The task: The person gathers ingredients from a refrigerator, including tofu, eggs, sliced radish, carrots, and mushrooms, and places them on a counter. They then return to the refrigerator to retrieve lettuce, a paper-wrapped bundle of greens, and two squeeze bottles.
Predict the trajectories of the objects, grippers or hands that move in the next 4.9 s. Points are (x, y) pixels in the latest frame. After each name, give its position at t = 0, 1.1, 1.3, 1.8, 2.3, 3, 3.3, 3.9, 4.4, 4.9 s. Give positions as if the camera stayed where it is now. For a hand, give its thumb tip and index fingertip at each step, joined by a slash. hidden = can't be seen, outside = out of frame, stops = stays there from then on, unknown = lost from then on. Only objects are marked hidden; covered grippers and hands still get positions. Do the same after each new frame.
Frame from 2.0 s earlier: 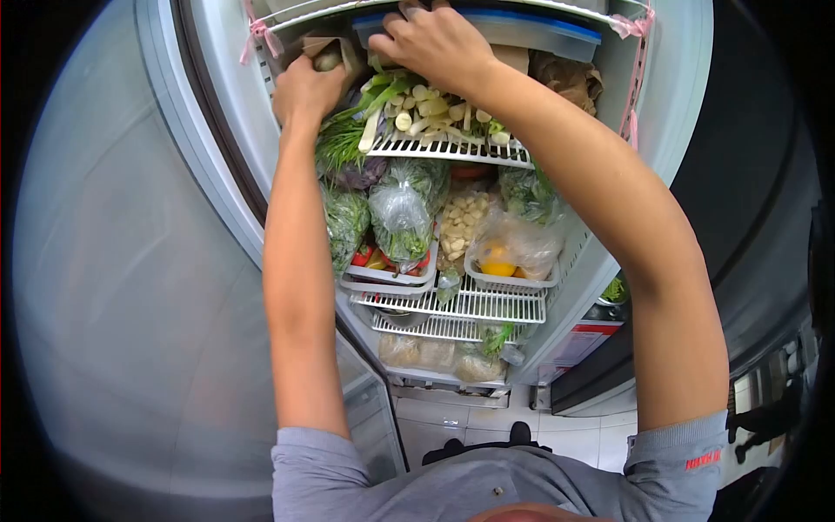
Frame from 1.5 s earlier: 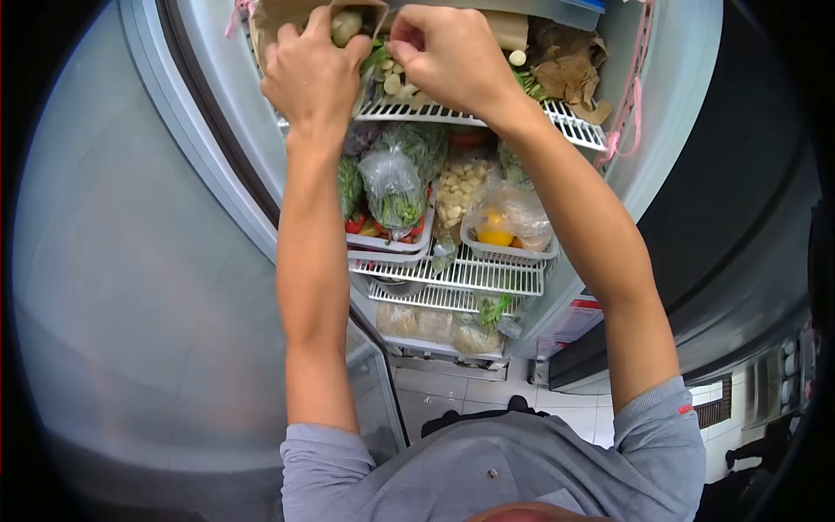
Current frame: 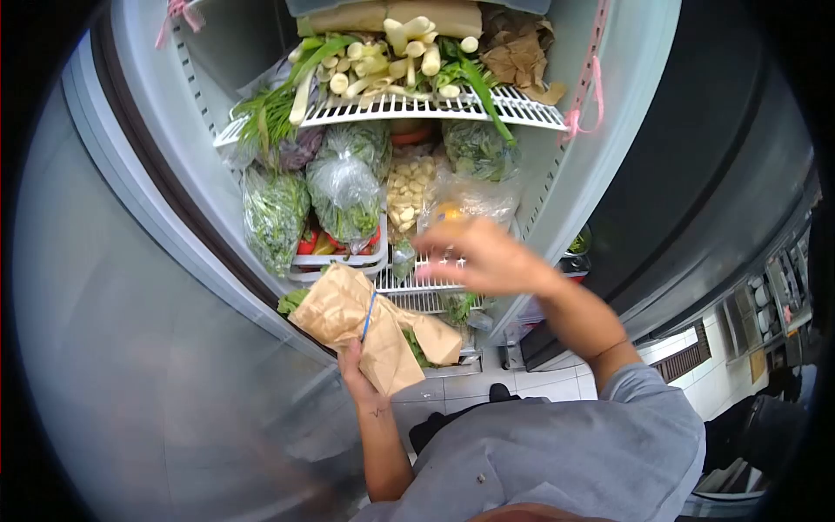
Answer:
paper-wrapped greens with blue band: (369, 326) (372, 327) (372, 328) (375, 329) (389, 324) (402, 323) (404, 323) (387, 333) (386, 332) (406, 337)
right hand: (421, 273)/(420, 249) (536, 69)/(533, 63) (516, 58)/(510, 37) (474, 21)/(475, 22) outside (435, 31)/(414, 9) (444, 10)/outside (407, 14)/(407, 6) (402, 34)/(396, 21) (485, 114)/(470, 82)

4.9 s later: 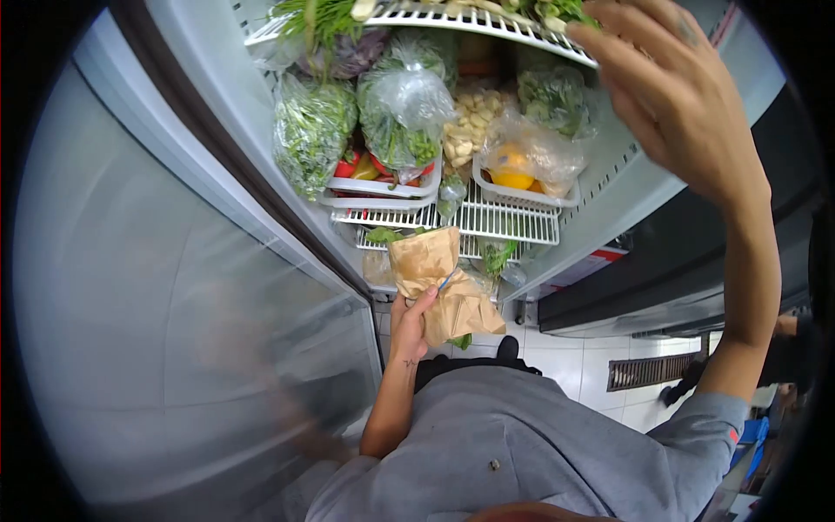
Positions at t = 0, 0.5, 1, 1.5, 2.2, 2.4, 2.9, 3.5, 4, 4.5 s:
paper-wrapped greens with blue band: (444, 284) (454, 296) (482, 318) (495, 329) (500, 333) (498, 332) (498, 334) (474, 325) (478, 382) (561, 383)
frosted vegetable fridge door: (176, 320) (176, 320) (176, 320) (176, 320) (176, 320) (176, 320) (176, 320) (176, 320) (176, 320) (400, 408)
left hand: (434, 289)/(429, 275) (448, 298)/(434, 280) (479, 322)/(468, 303) (492, 331)/(481, 311) (499, 327)/(488, 318) (497, 325)/(489, 318) (492, 330)/(490, 325) (464, 328)/(466, 319) (484, 386)/(457, 366) (551, 369)/(525, 360)
right hand: (615, 64)/(609, 23) (625, 267)/(618, 243) (555, 348)/(553, 327) (535, 375)/(534, 357) (508, 339)/(498, 321) (502, 343)/(494, 320) (499, 347)/(494, 326) (489, 326)/(484, 314) (481, 324)/(470, 318) (600, 455)/(594, 476)

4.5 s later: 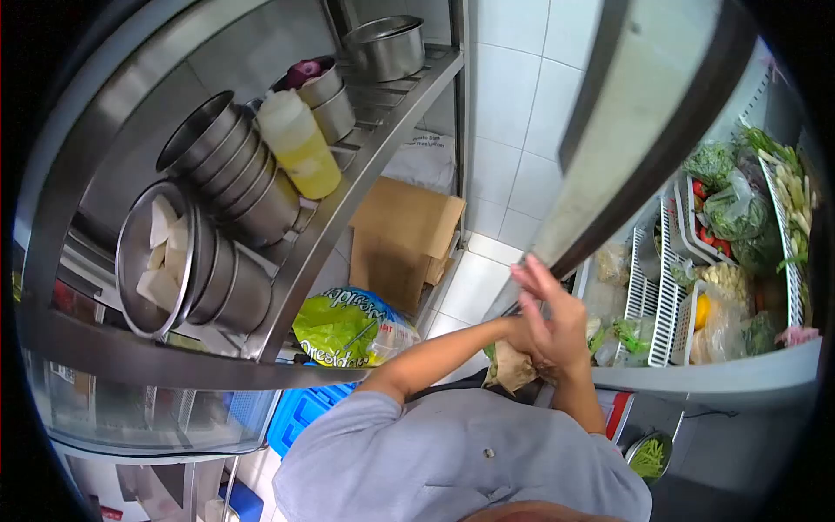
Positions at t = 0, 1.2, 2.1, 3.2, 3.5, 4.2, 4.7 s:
paper-wrapped greens with blue band: (511, 367) (303, 508) outside (332, 520) outside outside (298, 491)
frosted vegetable fridge door: (626, 144) (638, 406) stops
blue lidded plastic bin: (308, 412) (308, 412) (308, 412) (308, 412) (320, 438) (334, 437) (370, 443)
clear glass fridge door: (150, 411) (150, 411) (163, 409) (210, 428) (172, 392) stops
left hand: (537, 352)/(550, 332) (306, 521)/(303, 505) outside outside/(332, 521) outside outside (285, 488)/(294, 485)
right hand: (522, 299)/(521, 268) (221, 404)/(212, 388) (156, 341)/(160, 302) (181, 376)/(180, 348) (297, 406)/(298, 391) (363, 422)/(384, 415) (410, 420)/(419, 426)

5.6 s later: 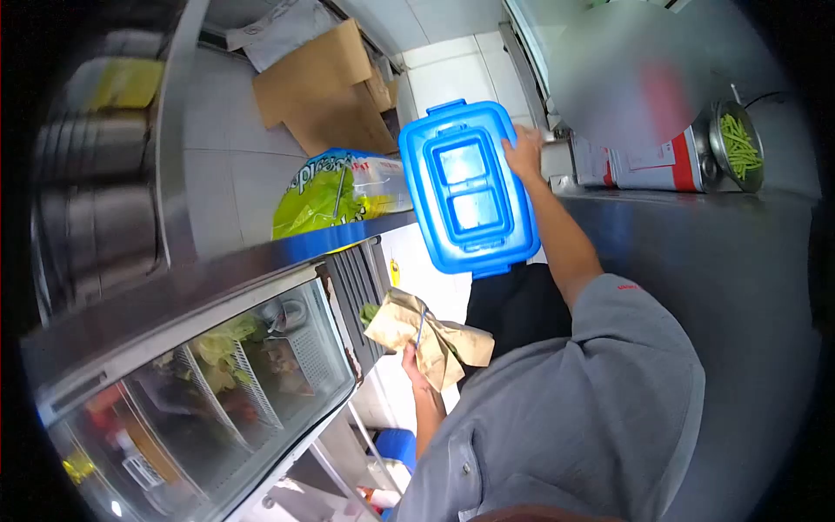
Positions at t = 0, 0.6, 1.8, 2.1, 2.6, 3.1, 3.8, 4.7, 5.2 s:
paper-wrapped greens with blue band: (424, 333) (424, 318) (506, 376) (531, 404) (529, 420) (404, 424) (386, 412) (404, 404) (428, 415)
blue lidded plastic bin: (468, 188) (458, 52) stops
clear glass fridge door: (209, 405) (209, 405) outside outside stops
orange sauce squeeze bottle: (102, 415) (102, 415) (102, 415) (102, 415) (99, 365) (159, 467) (342, 365) (364, 375) (337, 397)
translucent squeeze bottle of yellow oil: hidden hidden outside outside outside outside outside (439, 175) (371, 449)
left hand: (405, 345)/(415, 328) (411, 338)/(412, 311) (518, 389)/(478, 377) (550, 417)/(520, 418) (536, 411)/(503, 419) (354, 413)/(335, 409) (363, 403)/(316, 345) (362, 399)/(348, 357) (382, 426)/(370, 398)
right hand: (503, 141)/(513, 126) (464, 203)/(455, 194) (298, 353)/(296, 341) (187, 383)/(169, 364) (85, 379)/(74, 368) unknown

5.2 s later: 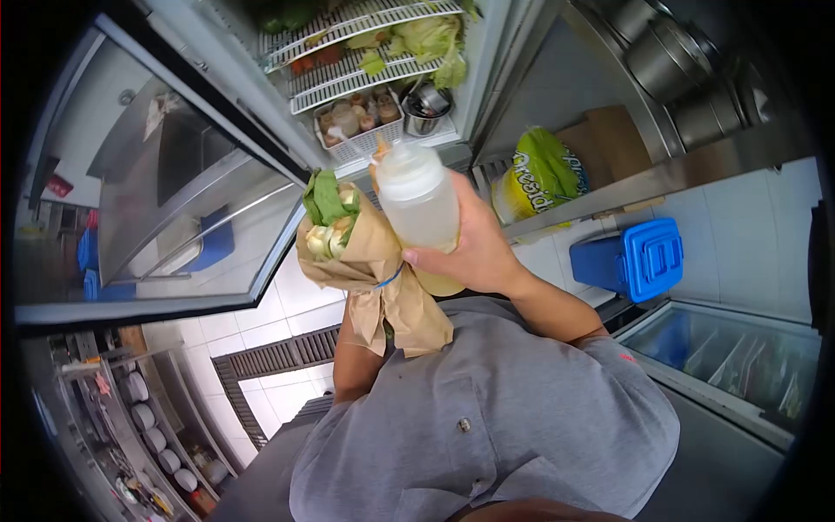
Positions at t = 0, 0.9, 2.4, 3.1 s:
paper-wrapped greens with blue band: (372, 271) (346, 278) (302, 315) hidden
orange sauce squeeze bottle: (380, 157) (344, 143) (314, 214) hidden
translucent squeeze bottle of yellow oil: (424, 215) (358, 174) (289, 261) hidden
left hand: (349, 217)/(371, 196) (320, 257)/(328, 229) (287, 243)/(295, 211) unknown
right hand: (408, 257)/(424, 168) (347, 200)/(354, 120) (423, 205)/(420, 184) (412, 219)/(406, 207)

